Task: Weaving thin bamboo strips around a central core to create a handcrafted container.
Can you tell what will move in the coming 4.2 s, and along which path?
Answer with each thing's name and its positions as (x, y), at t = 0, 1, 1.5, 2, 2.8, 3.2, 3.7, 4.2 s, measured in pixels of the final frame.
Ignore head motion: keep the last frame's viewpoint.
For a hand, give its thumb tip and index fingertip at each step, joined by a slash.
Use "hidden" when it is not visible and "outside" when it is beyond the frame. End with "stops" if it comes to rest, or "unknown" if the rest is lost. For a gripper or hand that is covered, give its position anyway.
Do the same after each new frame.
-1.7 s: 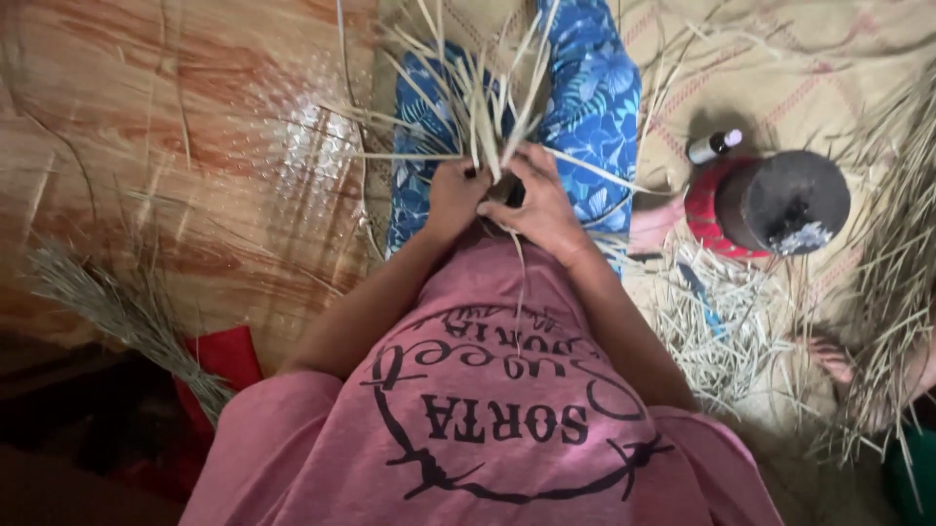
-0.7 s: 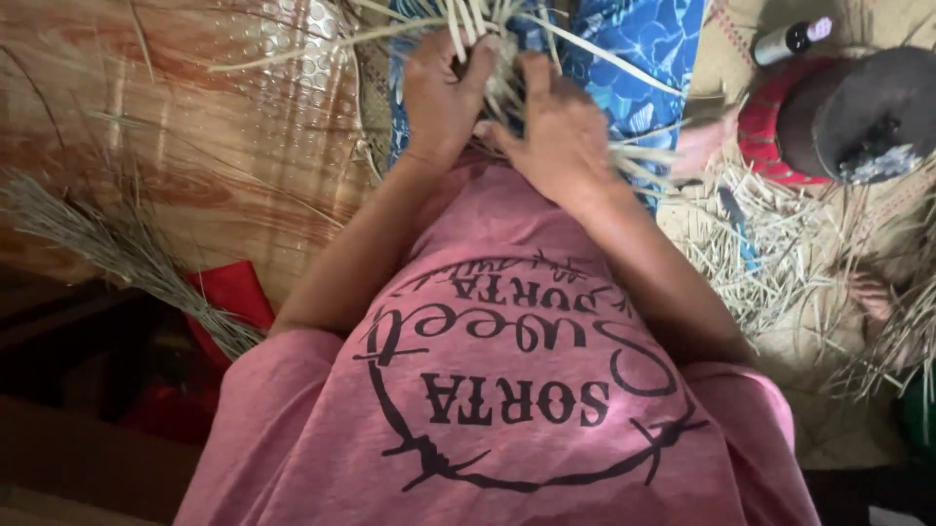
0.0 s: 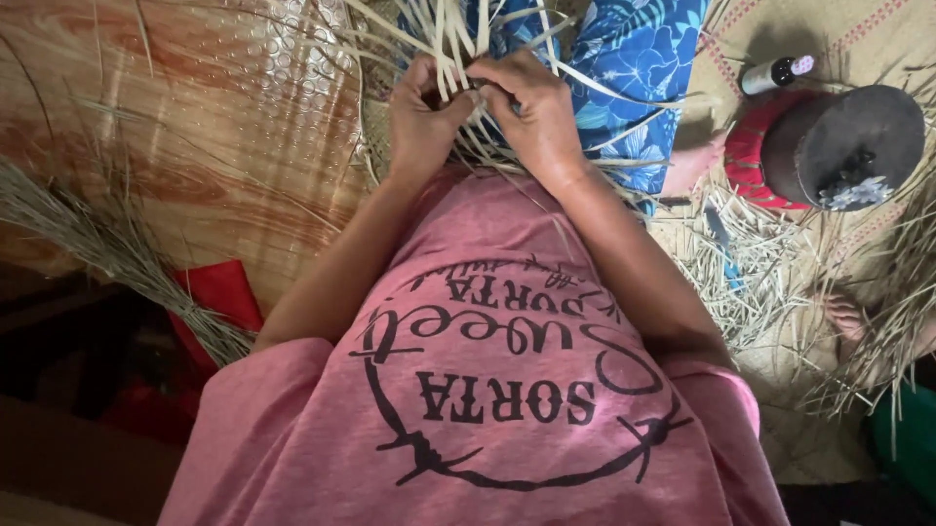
partly woven bamboo container with loose strips: (468, 91) (485, 81) (452, 95) (455, 79) (473, 101) (468, 105) (466, 99) (480, 105)
left hand: (475, 97)/(462, 75) (484, 75)/(461, 79) (422, 84)/(426, 76) (418, 65)/(403, 65) (444, 111)/(446, 123) (451, 108)/(457, 104) (449, 104)/(462, 107) (449, 105)/(463, 111)
right hand: (487, 94)/(472, 67) (389, 178)/(375, 179) (464, 126)/(494, 66) (472, 137)/(486, 140) (497, 98)/(497, 42) (508, 110)/(485, 94) (469, 102)/(468, 101) (479, 98)/(478, 85)

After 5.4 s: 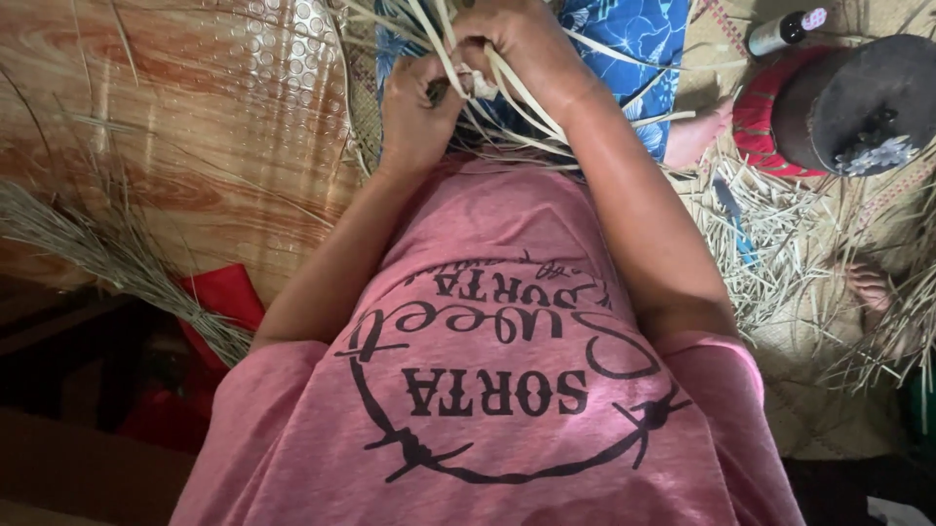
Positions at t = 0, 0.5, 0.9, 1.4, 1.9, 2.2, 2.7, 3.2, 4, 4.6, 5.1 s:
partly woven bamboo container with loose strips: (477, 76) (481, 71) (478, 75) (473, 78) (475, 83) (480, 83) (481, 74) (476, 91) (498, 85) (494, 95) (476, 102)
left hand: (461, 82)/(460, 91) (459, 75)/(463, 64) (462, 72)/(463, 64) (451, 70)/(447, 98) (461, 76)/(461, 93) (468, 72)/(463, 93) (468, 77)/(471, 76) (464, 72)/(468, 86) (485, 84)/(483, 86) (488, 91)/(487, 70) (482, 88)/(476, 89)
right hand: (458, 45)/(458, 70) (457, 32)/(457, 25) (467, 49)/(460, 36) (459, 64)/(458, 50) (472, 73)/(463, 62) (476, 64)/(466, 56) (473, 70)/(461, 56) (506, 107)/(487, 104) (536, 38)/(520, 31) (494, 75)/(492, 63) (480, 141)/(465, 113)

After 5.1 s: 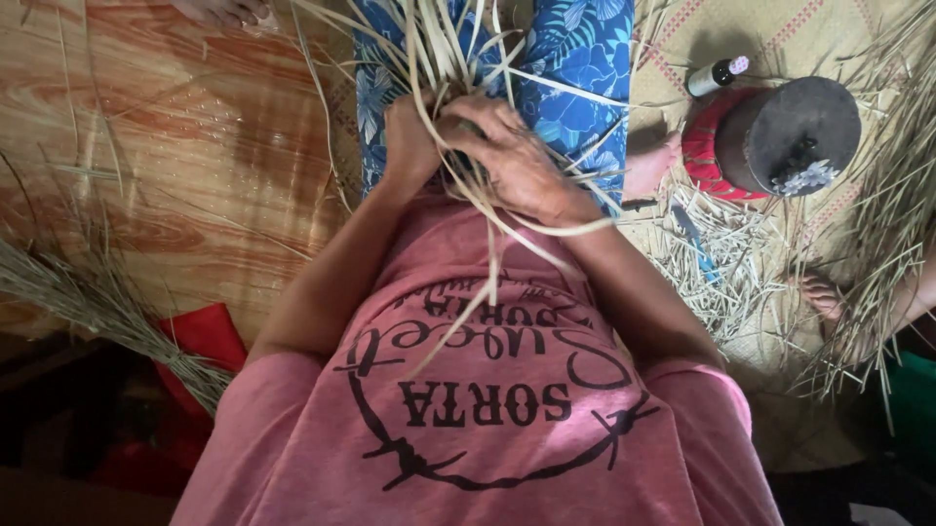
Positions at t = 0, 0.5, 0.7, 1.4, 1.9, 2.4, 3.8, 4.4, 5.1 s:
partly woven bamboo container with loose strips: (453, 131) (465, 115) (468, 122) (473, 131) (474, 122) (455, 128) (440, 133) stops
left hand: (459, 119)/(453, 120) (459, 108)/(448, 120) (466, 117)/(456, 114) (468, 128)/(463, 124) (470, 126)/(450, 140) (461, 139)/(444, 153) (424, 140)/(432, 144) (415, 138)/(429, 134) (429, 135)/(439, 131)
right hand: (459, 166)/(443, 142) (801, 120)/(858, 94) (650, 126)/(627, 116) (505, 120)/(493, 103) (425, 217)/(433, 226) (420, 195)/(374, 140) (451, 145)/(442, 138) (438, 125)/(432, 110) (439, 130)/(436, 127)

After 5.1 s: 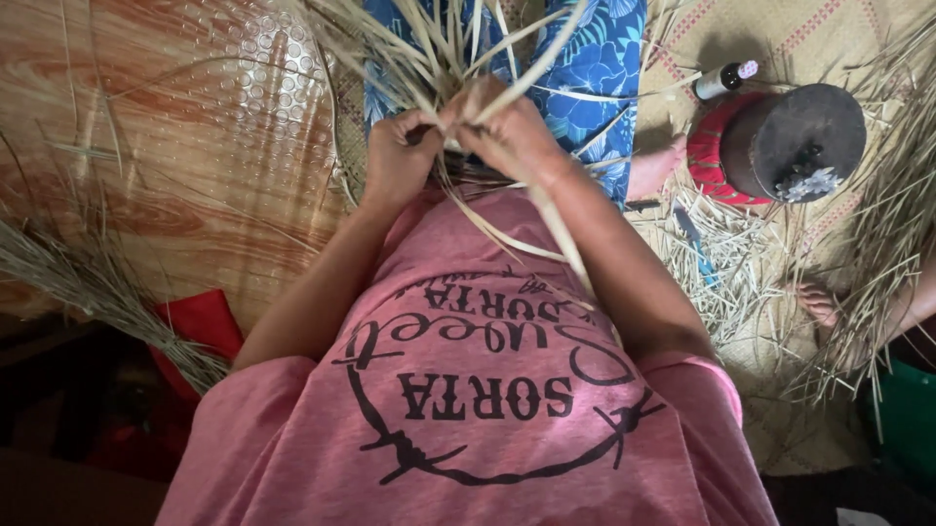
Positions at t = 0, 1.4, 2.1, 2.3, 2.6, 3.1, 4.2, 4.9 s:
partly woven bamboo container with loose strips: (453, 139) (463, 138) (462, 136) (463, 134) (462, 128) (463, 120) stops
left hand: (439, 135)/(450, 131) (446, 128)/(448, 120) (457, 134)/(452, 136) (459, 129)/(459, 130) (452, 118)/(452, 107) (446, 118)/(437, 128) (452, 118)/(455, 111) (456, 117)/(462, 110)
right hand: (449, 130)/(446, 127) (462, 123)/(460, 116) (466, 119)/(459, 123) (454, 116)/(441, 102) (459, 109)/(457, 96) (484, 145)/(463, 133) (463, 87)/(475, 95) (460, 84)/(471, 82)

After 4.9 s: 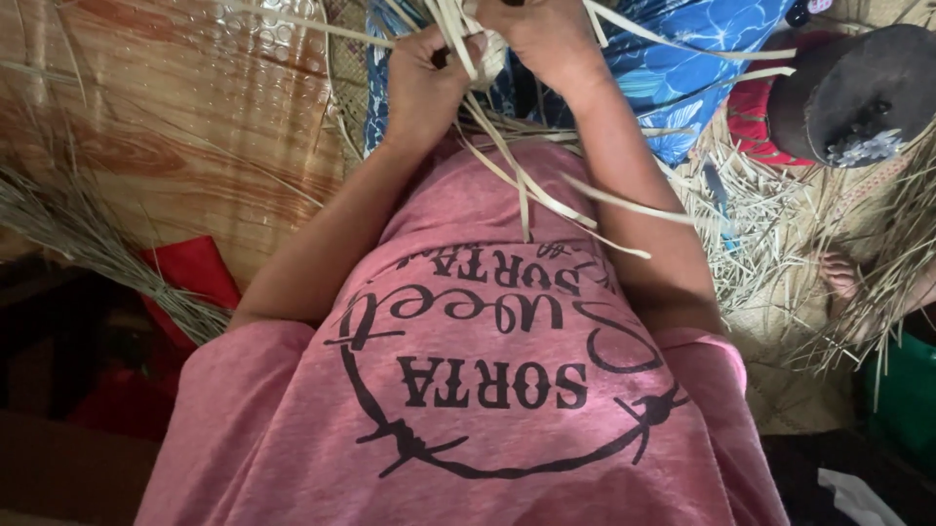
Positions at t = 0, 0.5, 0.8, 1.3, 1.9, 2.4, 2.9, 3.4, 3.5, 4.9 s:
partly woven bamboo container with loose strips: (486, 56) (468, 66) (443, 36) (460, 32) (481, 47) (480, 53) (493, 44) (502, 39) (497, 40) (476, 40)
left hand: (475, 50)/(482, 42) (467, 45)/(478, 48) (447, 26)/(460, 9) (458, 30)/(450, 8) (472, 48)/(474, 28) (482, 40)/(475, 37) (478, 21)/(463, 46) (447, 77)/(395, 96) (483, 52)/(399, 106) (437, 37)/(439, 43)
right hand: (481, 8)/(493, 6) (491, 98)/(478, 82) (439, 57)/(439, 22) (674, 120)/(681, 108) (505, 19)/(487, 5) (488, 35)/(470, 13) (503, 1)/outside (480, 30)/(453, 21) (466, 25)/(476, 12) (482, 90)/(490, 99)

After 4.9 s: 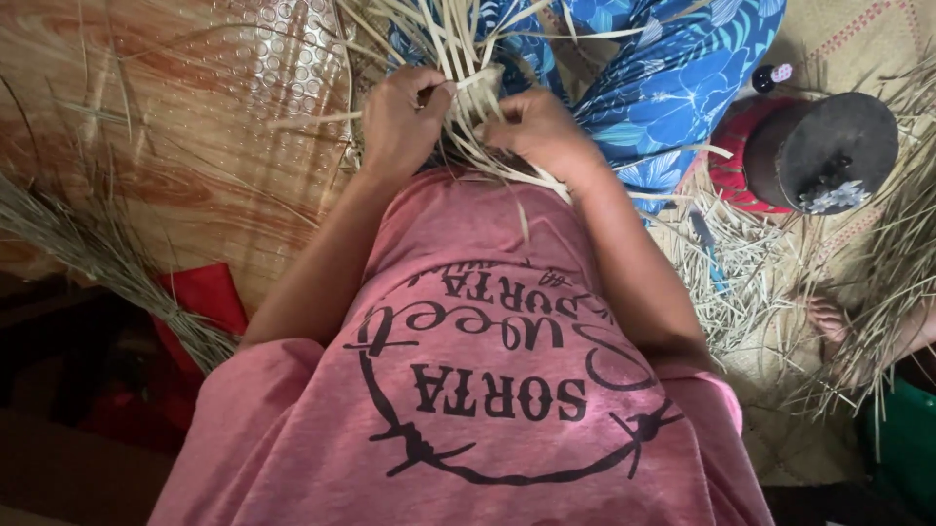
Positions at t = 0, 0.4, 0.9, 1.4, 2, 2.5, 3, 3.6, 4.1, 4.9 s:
left hand: (444, 91)/(446, 96) (449, 96)/(453, 101) (446, 95)/(457, 104) (455, 105)/(458, 112) (451, 103)/(457, 107) (458, 109)/(467, 104) (464, 99)/(463, 89) (459, 93)/(463, 92) (463, 95)/(465, 88) (474, 109)/(470, 118)
right hand: (482, 135)/(489, 143) outside/(639, 3) (505, 117)/(489, 71) (476, 94)/(468, 87) (467, 90)/(463, 75) (480, 91)/(465, 89) (470, 85)/(466, 64) (459, 54)/(451, 40) (473, 77)/(468, 73) (474, 64)/(453, 38)

